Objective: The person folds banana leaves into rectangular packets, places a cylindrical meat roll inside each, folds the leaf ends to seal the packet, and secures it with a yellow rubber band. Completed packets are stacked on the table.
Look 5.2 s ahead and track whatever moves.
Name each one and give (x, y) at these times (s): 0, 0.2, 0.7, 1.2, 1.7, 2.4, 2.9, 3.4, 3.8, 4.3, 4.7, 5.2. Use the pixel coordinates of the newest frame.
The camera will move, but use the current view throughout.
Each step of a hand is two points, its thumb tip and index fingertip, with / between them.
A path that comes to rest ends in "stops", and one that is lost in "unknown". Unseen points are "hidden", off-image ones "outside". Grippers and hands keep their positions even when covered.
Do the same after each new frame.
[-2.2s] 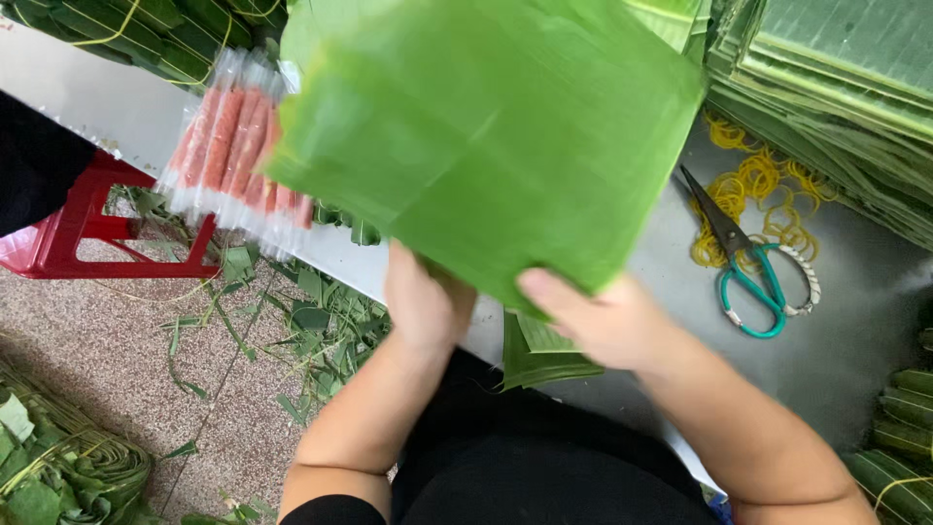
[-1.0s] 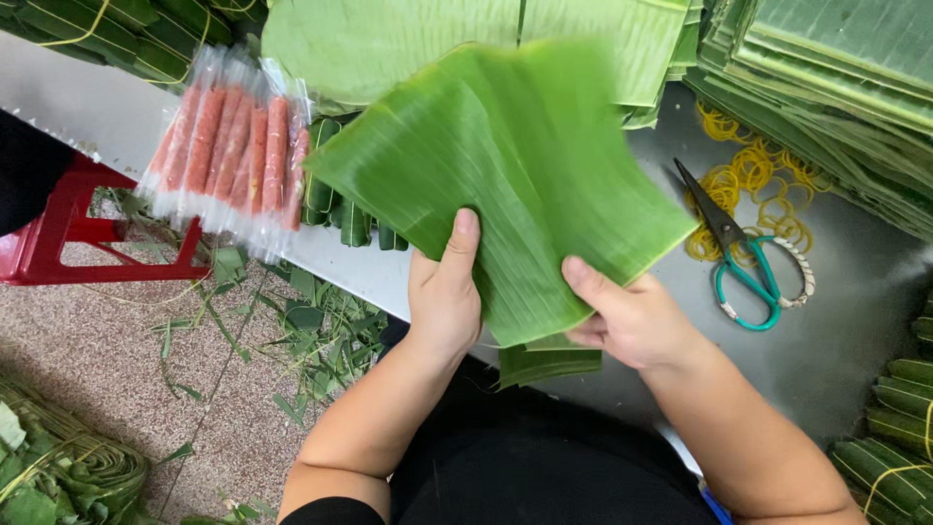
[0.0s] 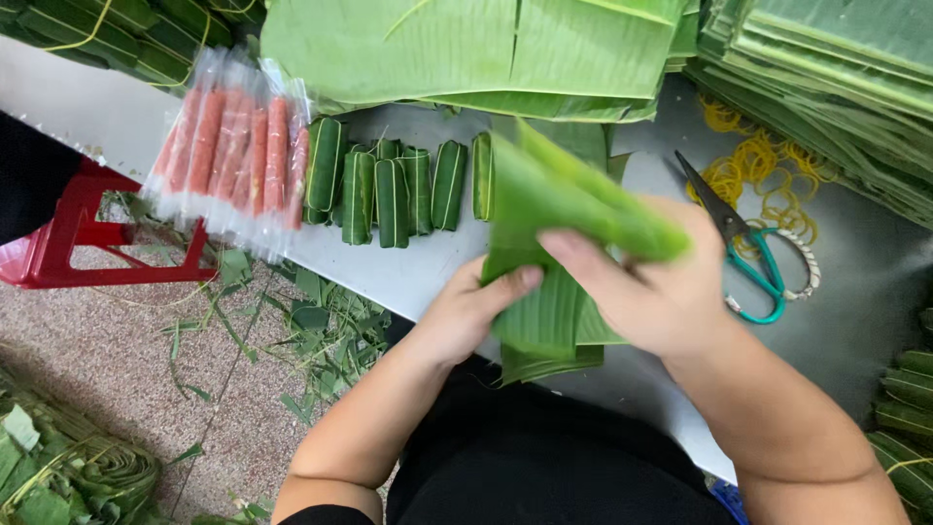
wide green banana leaf piece: (569, 211) (550, 284) (568, 365) (563, 246) (560, 263) (560, 270) (560, 270) (561, 261) (560, 245) (544, 231) (544, 291) (563, 294)
banana leaf wrapper rolled into a packet: (576, 146) (576, 146) (576, 146) (576, 146) (576, 146) (576, 146) (576, 146) (576, 146) (576, 146) (576, 146) (576, 146) (559, 213)
plastic-wrapped pink meat roll: hidden hidden hidden hidden hidden (541, 303) (558, 288) (561, 279) hidden hidden hidden hidden
left hand: (522, 281)/(546, 267) (501, 243)/(557, 253) (575, 364)/(573, 352) (299, 151)/(287, 135) (264, 146)/(242, 140) (529, 296)/(541, 283) (510, 280)/(507, 283) (541, 323)/(543, 282) (550, 284)/(547, 260) (550, 290)/(559, 262) (553, 354)/(557, 338) (560, 339)/(556, 320)
right hand: (542, 258)/(530, 215) (549, 375)/(525, 325) (573, 318)/(625, 323) (565, 295)/(539, 272) (552, 308)/(526, 285) (585, 309)/(559, 280) (601, 292)/(598, 310) (580, 325)/(577, 283) (573, 291)/(578, 263) (576, 261)/(563, 235) (582, 324)/(565, 287) (584, 339)/(575, 310)

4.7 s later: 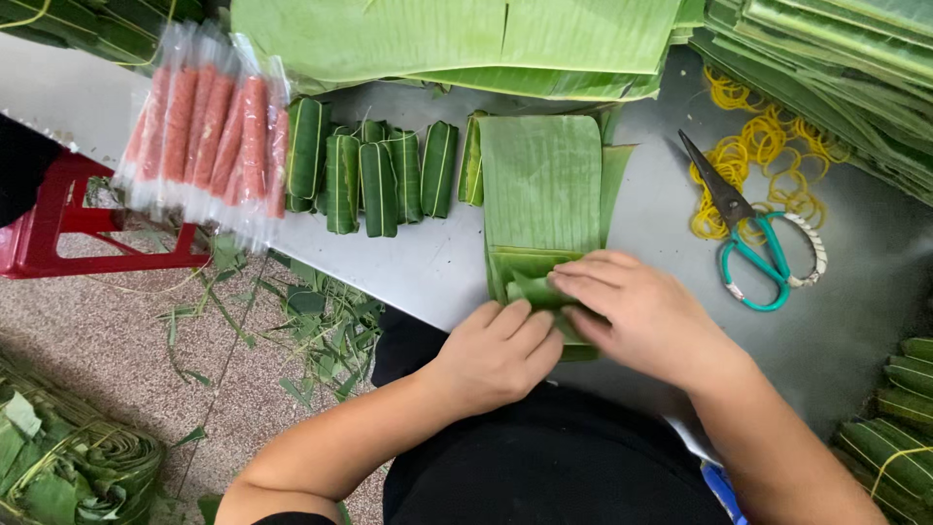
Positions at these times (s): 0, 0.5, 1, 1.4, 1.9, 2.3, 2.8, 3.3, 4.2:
wide green banana leaf piece: (536, 284) (556, 287) (559, 270) hidden hidden hidden hidden hidden hidden
banana leaf wrapper rolled into a packet: (542, 204) (542, 206) (539, 200) (545, 214) (547, 205) (546, 198) (545, 190) (528, 266) (545, 306)
left hand: (546, 349)/(550, 332) (553, 333)/(549, 314) (543, 281)/(540, 262) (545, 304)/(544, 275) (544, 269)/(544, 245) (545, 240)/(542, 207) (531, 217)/(538, 168) (542, 293)/(550, 224) (551, 370)/(539, 248)
right hand: (576, 317)/(558, 279) (579, 333)/(569, 303) (570, 308)/(561, 272) (568, 302)/(566, 267) (571, 266)/(570, 232) (573, 236)/(566, 197) (554, 218)/(554, 169) (564, 278)/(555, 216) (559, 355)/(546, 286)

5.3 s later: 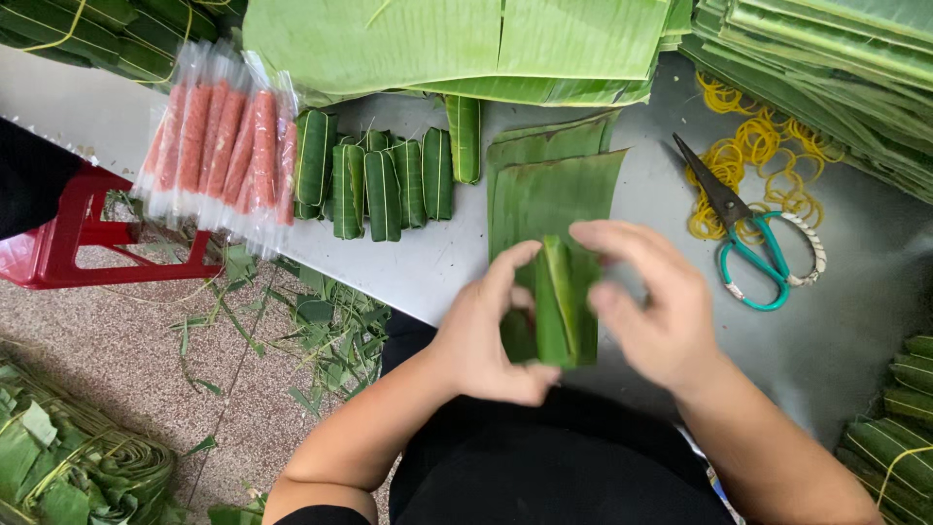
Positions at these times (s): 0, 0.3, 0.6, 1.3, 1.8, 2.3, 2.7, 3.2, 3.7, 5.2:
banana leaf wrapper rolled into a packet: (555, 302) (581, 317) (591, 327) (575, 323) (572, 320) (534, 266) (510, 299) (543, 269) (505, 346) (468, 190)
bunch of banana leaf packets: (380, 178) (380, 178) (380, 178) (380, 178) (380, 178) (380, 178) (380, 178) (380, 178) (380, 178) (419, 191)
light green banana leaf packet: (464, 139) (464, 139) (464, 139) (464, 139) (464, 139) (464, 139) (464, 139) (464, 139) (464, 139) (437, 218)
yellow rubber band: hidden hidden hidden (801, 216) (591, 256) (527, 264) (503, 313) (558, 275) (511, 349) hidden
left hand: (545, 369)/(542, 254) (556, 362)/(588, 276) (586, 374)/(582, 263) (568, 390)/(562, 259) (548, 377)/(551, 253) (542, 313)/(535, 223) (561, 321)/(458, 250) (574, 318)/(516, 211) (491, 404)/(519, 266) (443, 252)/(357, 147)
right hand: (587, 300)/(578, 258) (609, 276)/(584, 270) (608, 269)/(580, 275) (762, 206)/(760, 203) (615, 265)/(604, 267) (543, 336)/(548, 323) (627, 287)/(570, 252) (564, 335)/(544, 276) (555, 256)/(542, 275) (437, 281)/(445, 113)

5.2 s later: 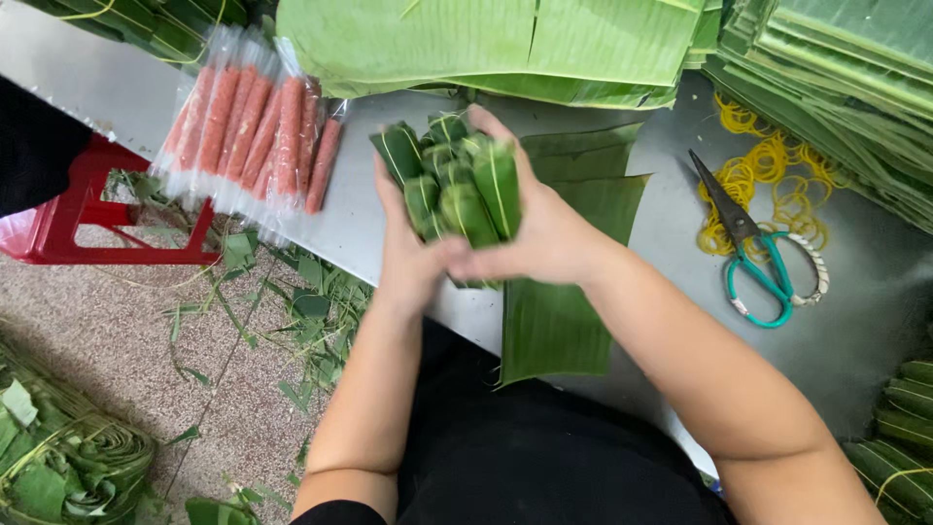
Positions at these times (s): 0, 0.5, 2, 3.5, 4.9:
bunch of banana leaf packets: (449, 187) (544, 261) (397, 347) (415, 333) (428, 256)
left hand: (469, 249)/(384, 139) (558, 356)/(488, 190) (450, 376)/(343, 332) (467, 359)/(360, 314) (452, 300)/(404, 215)
right hand: (459, 278)/(479, 111) (549, 342)/(580, 173) (753, 184)/(758, 178) (403, 314)/(393, 306) (504, 269)/(462, 247)

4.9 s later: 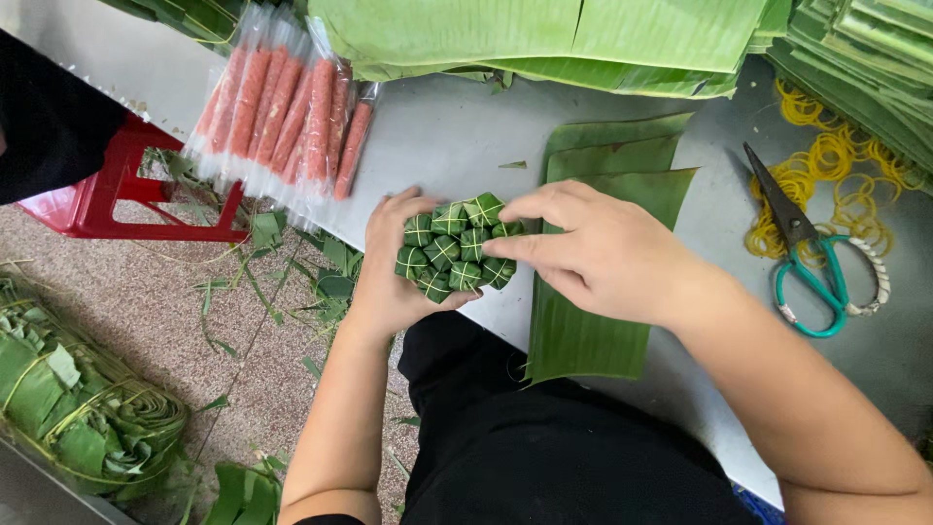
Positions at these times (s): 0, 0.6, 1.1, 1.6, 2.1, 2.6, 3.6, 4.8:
left hand: (479, 292)/(434, 204) (479, 301)/(439, 234) (493, 304)/(470, 263) (499, 314)/(416, 224) (489, 304)/(420, 224) (135, 121)/outside (118, 64)/(41, 3) (416, 174)/(450, 158)
right hand: (536, 265)/(493, 240) (501, 281)/(517, 247) (525, 285)/(499, 258) (508, 304)/(494, 191) (497, 297)/(477, 198) (556, 289)/(551, 214) (697, 36)/outside (675, 271)/(644, 318)

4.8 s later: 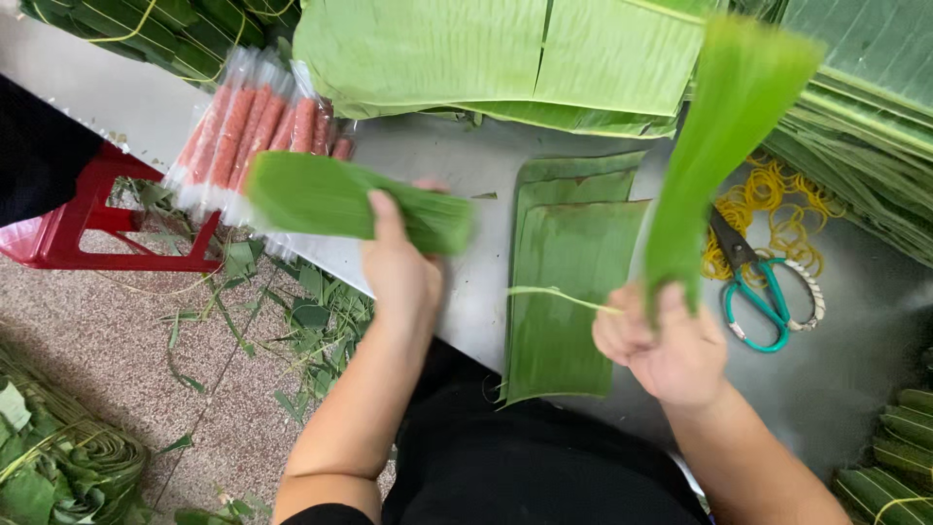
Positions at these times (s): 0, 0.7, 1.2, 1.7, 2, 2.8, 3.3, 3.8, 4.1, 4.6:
glossy green banana leaf piece: (357, 201) (150, 285) (138, 302) (434, 230) (348, 139) (186, 249) (533, 293) (569, 385) (580, 335) (592, 285)
large pale banana leaf sheet: (620, 55) (620, 55) (620, 55) (617, 46) (531, 97) (578, 65) (586, 67) stops
left hand: (398, 199)/(430, 184) (191, 262)/(230, 255) (200, 299)/(211, 266) (459, 240)/(488, 216) (439, 180)/(482, 144) (200, 206)/(218, 211) (517, 282)/(535, 261) (581, 368)/(597, 358) (581, 345)/(581, 312) (531, 190)/(508, 119)
right hand: (636, 281)/(612, 326) (551, 258)/(540, 275) (505, 137)/(504, 105) outside (568, 201)/(570, 167) (635, 84)/(619, 115) (553, 293)/(528, 262) (570, 346)/(604, 340) (604, 344)/(602, 320) (574, 335)/(550, 305)

